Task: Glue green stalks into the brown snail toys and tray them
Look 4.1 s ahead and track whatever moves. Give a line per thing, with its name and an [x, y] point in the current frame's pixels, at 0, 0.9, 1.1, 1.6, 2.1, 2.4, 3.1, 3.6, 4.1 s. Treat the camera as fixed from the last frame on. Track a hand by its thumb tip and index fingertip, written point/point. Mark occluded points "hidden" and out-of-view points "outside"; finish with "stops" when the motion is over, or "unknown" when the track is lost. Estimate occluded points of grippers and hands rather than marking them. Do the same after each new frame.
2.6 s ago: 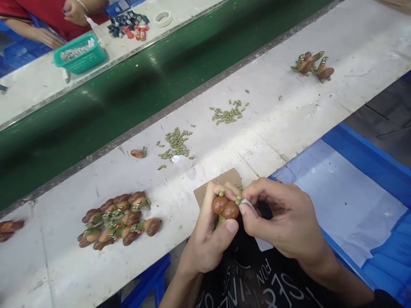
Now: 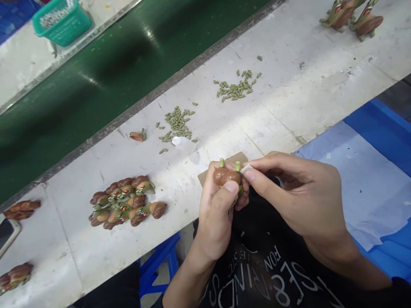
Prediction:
brown and green snail toy: [228, 180] [228, 180] [229, 180] [225, 187] [245, 188] [259, 190] [302, 167] [293, 159] [301, 156]
small folded white wipe: [246, 169] [245, 168] [246, 167] [273, 152] [298, 180] [295, 178] hidden hidden [344, 157]
left hand: [238, 174]/[236, 182] [236, 171]/[238, 186] [236, 169]/[241, 185] [226, 172]/[239, 190] [253, 178]/[258, 199] [277, 189]/[270, 199] [295, 199]/[278, 180] [265, 208]/[262, 198] [257, 214]/[255, 206]
right hand: [244, 170]/[238, 173] [242, 168]/[240, 174] [243, 167]/[242, 176] [267, 149]/[265, 156] [263, 181]/[266, 172] [272, 175]/[277, 183] [303, 174]/[301, 168] [290, 157]/[294, 155] [340, 145]/[331, 144]

